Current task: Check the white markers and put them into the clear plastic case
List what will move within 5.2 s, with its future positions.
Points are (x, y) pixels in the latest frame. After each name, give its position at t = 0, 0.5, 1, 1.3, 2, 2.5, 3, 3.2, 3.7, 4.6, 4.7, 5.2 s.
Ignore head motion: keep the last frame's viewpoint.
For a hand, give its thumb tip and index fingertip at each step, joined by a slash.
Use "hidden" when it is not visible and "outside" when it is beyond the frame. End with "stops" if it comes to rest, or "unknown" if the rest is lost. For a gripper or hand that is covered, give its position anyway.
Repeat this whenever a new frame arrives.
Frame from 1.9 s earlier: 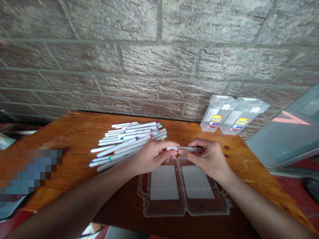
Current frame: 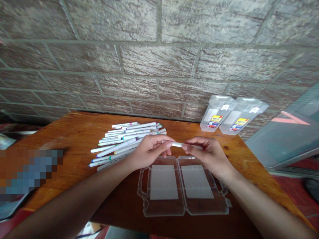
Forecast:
white marker with pink band: (183, 145) (182, 144) (179, 140) (177, 137) (177, 137) (177, 137) (178, 136) (178, 137) (177, 136) (181, 135) stops
left hand: (172, 144)/(176, 145) (170, 141)/(173, 142) (167, 136)/(170, 138) (166, 134)/(169, 136) (164, 134)/(169, 135) (165, 134)/(168, 136) (165, 134)/(169, 135) (164, 134)/(169, 135) (165, 134)/(170, 135) (164, 137)/(172, 132) (165, 138)/(172, 132) (167, 141)/(174, 132)
right hand: (182, 147)/(182, 147) (183, 145)/(183, 146) (187, 142)/(187, 142) (191, 139)/(189, 138) (198, 140)/(192, 135) (195, 141)/(192, 137) (196, 139)/(192, 135) (197, 139)/(192, 134) (195, 140)/(192, 135) (197, 133)/(196, 135) stops

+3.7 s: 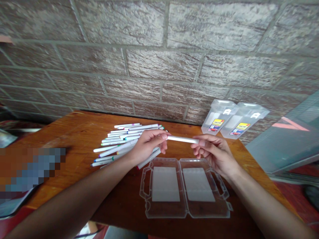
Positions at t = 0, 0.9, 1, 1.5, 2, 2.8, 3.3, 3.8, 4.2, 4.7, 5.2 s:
white marker with pink band: (180, 139) (184, 138) (184, 138) (185, 139) (184, 139) (184, 139) (183, 140) (182, 141) (183, 150) (184, 155) (185, 155)
left hand: (169, 136)/(173, 137) (168, 139)/(175, 135) (168, 140)/(175, 134) (171, 144)/(177, 135) (169, 139)/(174, 137) (170, 141)/(174, 136) (171, 140)/(172, 137) (172, 140)/(170, 138) (177, 149)/(174, 148) (178, 155)/(177, 156) (178, 156)/(178, 156)
right hand: (198, 143)/(195, 138) (200, 136)/(198, 138) (200, 136)/(199, 138) (199, 137)/(198, 138) (199, 137)/(198, 140) (200, 136)/(199, 139) (198, 138)/(197, 141) (195, 142)/(195, 144) (184, 153)/(184, 151) (179, 158)/(180, 159) (180, 157)/(181, 160)

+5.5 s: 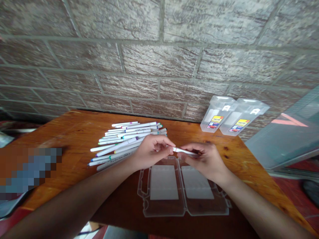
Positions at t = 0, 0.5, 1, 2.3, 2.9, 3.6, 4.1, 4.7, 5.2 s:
white marker with pink band: (182, 151) (181, 149) (181, 149) (178, 146) (177, 143) stops
left hand: (175, 150)/(176, 150) (175, 148)/(175, 147) (174, 147)/(174, 147) (171, 141)/(170, 141) (168, 136)/(168, 137) (163, 132)/(164, 132) stops
right hand: (180, 155)/(178, 154) (181, 152)/(179, 154) (181, 151)/(181, 155) (182, 151)/(178, 148) (184, 149)/(178, 143) (188, 147)/(180, 142) (188, 157)/(182, 141) (188, 153)/(181, 141) (192, 152)/(183, 140)

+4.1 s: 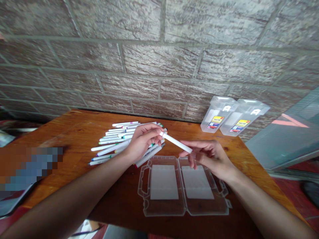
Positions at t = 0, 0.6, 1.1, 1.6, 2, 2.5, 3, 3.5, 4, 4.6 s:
white marker with pink band: (175, 141) (176, 141) (177, 141) (178, 139) (178, 138) (179, 135) stops
left hand: (163, 131)/(164, 131) (164, 130)/(165, 131) (163, 130)/(165, 131) (163, 130)/(165, 130) (164, 129)/(165, 130) (165, 132)/(169, 132) (165, 135)/(172, 132) (167, 137)/(173, 133) (167, 137)/(173, 134) (168, 137)/(170, 134)
right hand: (188, 157)/(182, 141) (188, 153)/(182, 140) (192, 152)/(183, 140) (197, 147)/(185, 138) (194, 147)/(185, 137) (194, 136)/(189, 137) (198, 133)/(195, 136) (198, 134)/(195, 137) (198, 134)/(195, 136) (196, 136)/(193, 137)

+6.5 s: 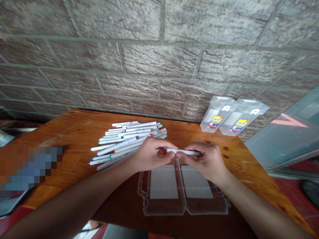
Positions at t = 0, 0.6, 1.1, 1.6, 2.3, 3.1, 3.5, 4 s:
white marker with pink band: (184, 151) (184, 147) (182, 141) (179, 135) stops
left hand: (174, 154)/(179, 154) (173, 147)/(175, 147) (169, 138)/(171, 139) (164, 133)/(167, 132) (163, 132)/(167, 132) (163, 131)/(167, 130) (165, 132)/(168, 132) (162, 135)/(170, 131)
right hand: (179, 154)/(184, 157) (181, 151)/(181, 149) (187, 145)/(186, 142) (194, 139)/(192, 135) (200, 140)/(194, 134) (200, 138)/(194, 133) (196, 136)/(193, 136) (199, 133)/(197, 134)

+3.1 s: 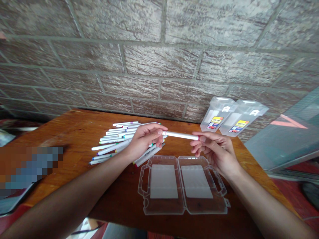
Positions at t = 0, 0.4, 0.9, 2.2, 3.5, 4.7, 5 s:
white marker with pink band: (179, 135) (179, 136) (181, 135) (181, 135) (180, 141) (182, 152) (182, 153)
left hand: (163, 131)/(168, 131) (165, 132)/(168, 132) (163, 135)/(170, 131) (166, 132)/(169, 131) (171, 141)/(168, 139) (176, 154)/(175, 154) (177, 154)/(174, 155)
right hand: (200, 138)/(194, 133) (196, 137)/(193, 136) (199, 134)/(197, 135) (199, 134)/(197, 136) (188, 143)/(188, 143) (179, 154)/(182, 160) (179, 156)/(180, 159)

